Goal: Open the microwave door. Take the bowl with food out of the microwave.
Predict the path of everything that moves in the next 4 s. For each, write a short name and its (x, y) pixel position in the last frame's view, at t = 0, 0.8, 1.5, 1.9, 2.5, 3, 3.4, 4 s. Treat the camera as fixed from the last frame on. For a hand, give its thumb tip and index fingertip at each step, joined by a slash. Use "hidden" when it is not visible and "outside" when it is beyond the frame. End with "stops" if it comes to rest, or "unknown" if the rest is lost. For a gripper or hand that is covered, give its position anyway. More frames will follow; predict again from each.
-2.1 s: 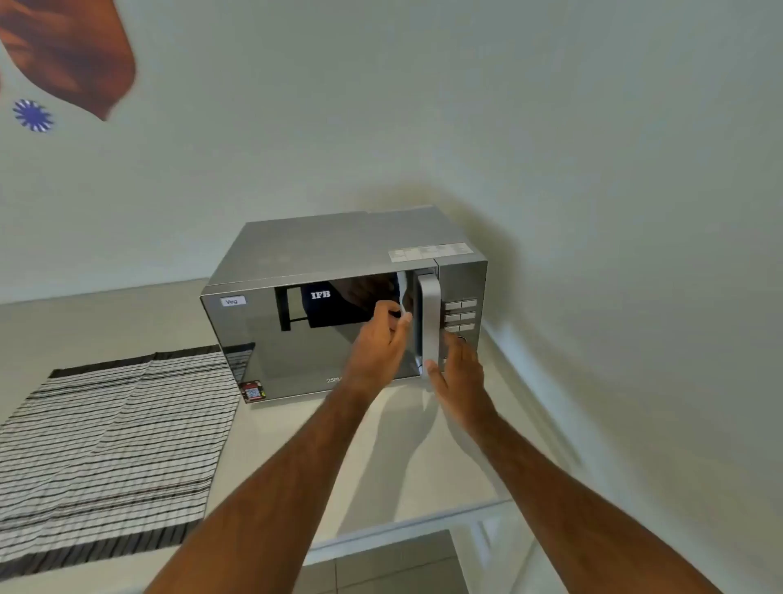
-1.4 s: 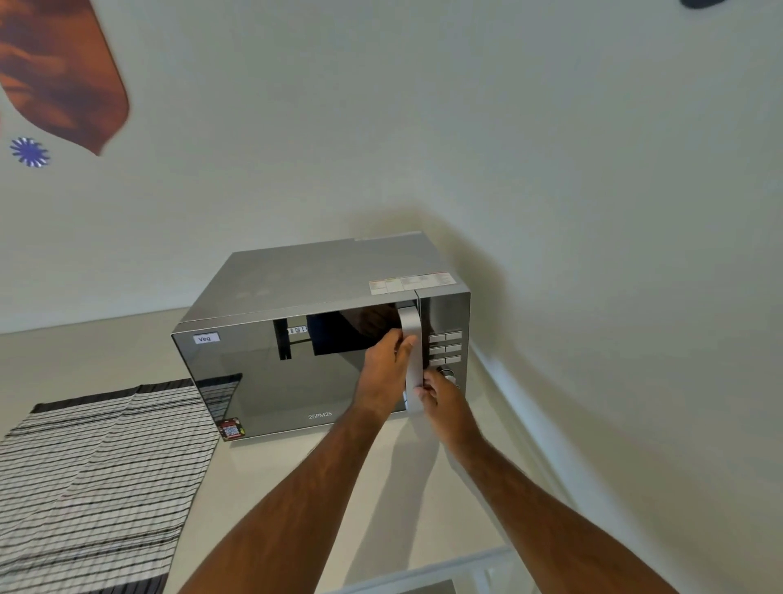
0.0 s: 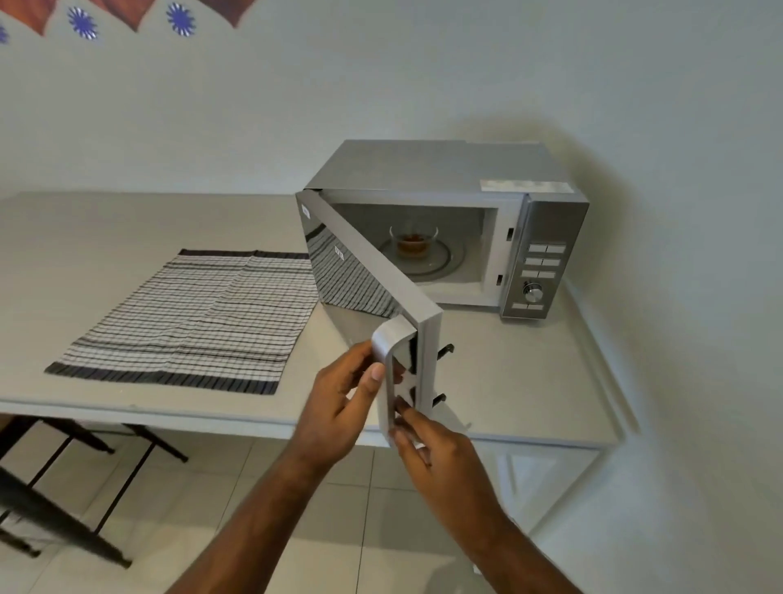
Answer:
mirrored microwave door: (365, 294) (287, 329) (244, 315) stops
glass bowl with orange food: (414, 241) (414, 241) (414, 241) (414, 241) (414, 241) (412, 243) (413, 244) (417, 266)
left hand: (375, 359)/(393, 354) (180, 373)/(217, 363) (415, 311)/(391, 269) (422, 285)/(398, 256) (395, 227)/(386, 242) (396, 227)/(391, 244) (393, 236)/(395, 246) (390, 259)/(395, 272)
right hand: (389, 434)/(391, 401) (400, 416)/(407, 400) (454, 345)/(466, 315) (438, 324)/(456, 285) (431, 242)/(431, 243) (428, 231)/(429, 242) (433, 240)/(428, 250) (436, 261)/(436, 266)

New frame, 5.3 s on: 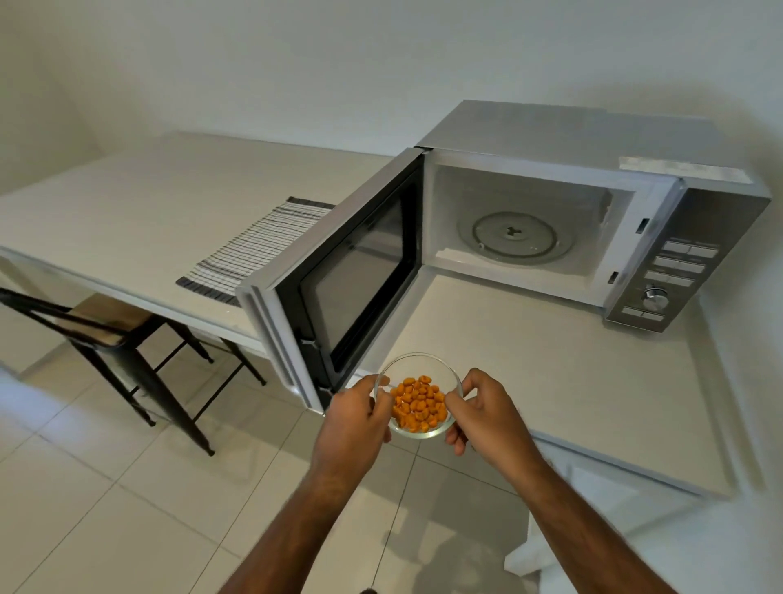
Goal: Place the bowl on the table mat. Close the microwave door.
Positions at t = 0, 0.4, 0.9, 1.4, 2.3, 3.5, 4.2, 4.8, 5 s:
mirrored microwave door: (349, 274) (349, 274) (349, 274) (349, 274) (349, 274) (387, 275) (453, 272) (484, 267) (491, 262)
glass bowl with orange food: (418, 397) (359, 435) (249, 433) (194, 367) (275, 271) (283, 274) stops
left hand: (383, 385)/(392, 382) (323, 420)/(337, 414) (218, 408)/(229, 396) (166, 351)/(185, 344) (255, 256)/(258, 274) (257, 292)/(289, 290) (397, 332)/(422, 329) (565, 311)/(578, 302) (600, 299)/(607, 286)
right hand: (446, 396)/(457, 402) (387, 440)/(401, 438) (273, 452)/(282, 450) (211, 372)/(220, 375) (288, 263)/(293, 275) unknown

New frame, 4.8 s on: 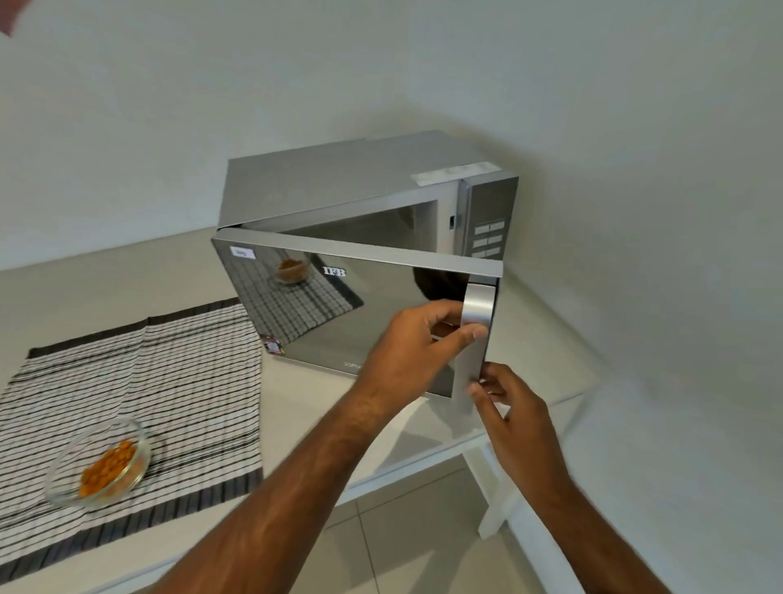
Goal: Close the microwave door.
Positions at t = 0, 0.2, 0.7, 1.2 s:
mirrored microwave door: (355, 312) (357, 302) (349, 281) (341, 276)
left hand: (479, 326)/(476, 311) (486, 299)/(478, 284) (476, 251)/(469, 239) (466, 233)/(458, 226)
right hand: (470, 386)/(471, 373) (477, 354)/(475, 345) (476, 293)/(472, 287) (465, 273)/(463, 271)

